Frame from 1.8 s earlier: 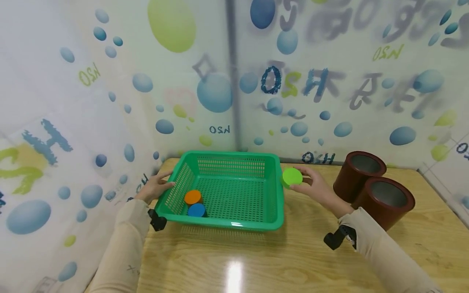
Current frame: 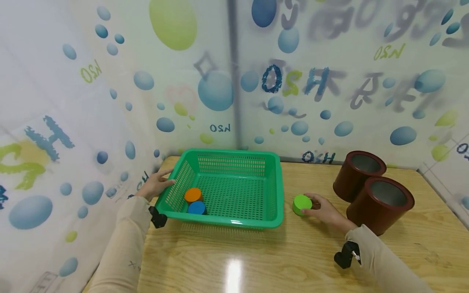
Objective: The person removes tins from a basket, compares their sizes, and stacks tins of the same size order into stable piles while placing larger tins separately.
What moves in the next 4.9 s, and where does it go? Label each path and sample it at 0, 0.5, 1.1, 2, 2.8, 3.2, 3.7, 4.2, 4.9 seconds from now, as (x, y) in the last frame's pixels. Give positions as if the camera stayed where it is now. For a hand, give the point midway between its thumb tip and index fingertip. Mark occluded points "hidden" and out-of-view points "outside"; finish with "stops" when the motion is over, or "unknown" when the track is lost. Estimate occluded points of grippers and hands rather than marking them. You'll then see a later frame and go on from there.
right hand: (298, 201) (301, 197) (296, 167) (220, 150) (195, 177) (194, 187) (191, 194) stops

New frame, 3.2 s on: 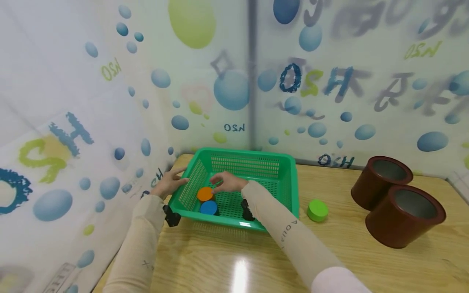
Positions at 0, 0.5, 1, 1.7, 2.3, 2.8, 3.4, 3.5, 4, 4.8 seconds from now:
small orange round tin: (205, 195) (205, 195) (204, 195) (205, 195) (207, 195) (211, 192) (209, 193) (210, 193) (214, 193) (218, 186)

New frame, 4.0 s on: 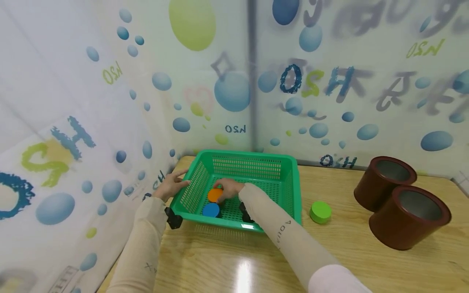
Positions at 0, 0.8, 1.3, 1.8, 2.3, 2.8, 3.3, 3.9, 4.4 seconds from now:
small orange round tin: (215, 195) (219, 188) (225, 178) (254, 175) (306, 181) (327, 195) (327, 203) stops
right hand: (210, 195) (214, 187) (220, 177) (249, 173) (301, 178) (324, 192) (322, 200) stops

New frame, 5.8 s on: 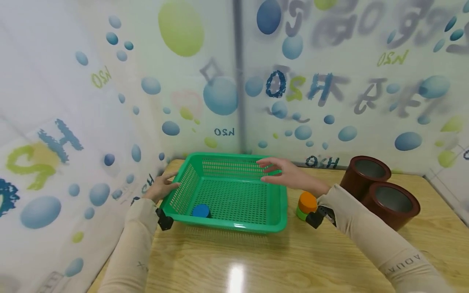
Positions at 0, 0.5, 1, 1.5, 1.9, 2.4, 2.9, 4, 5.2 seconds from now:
small blue round tin: (201, 212) (201, 212) (201, 212) (201, 212) (201, 212) (203, 212) (205, 212) (208, 213) (216, 193)
right hand: (255, 171) (223, 179) (205, 188) (201, 198) (199, 206) (198, 210) (201, 213) (204, 214) (212, 192)

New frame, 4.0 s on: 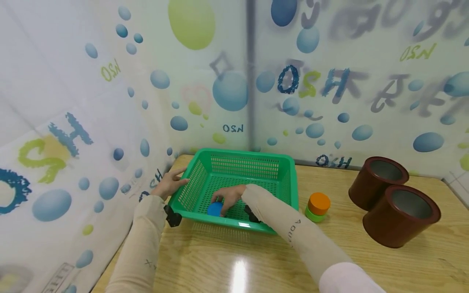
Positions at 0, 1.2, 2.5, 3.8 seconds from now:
small blue round tin: (215, 210) (224, 191) (307, 186) (324, 196)
right hand: (211, 211) (220, 190) (303, 182) (321, 192)

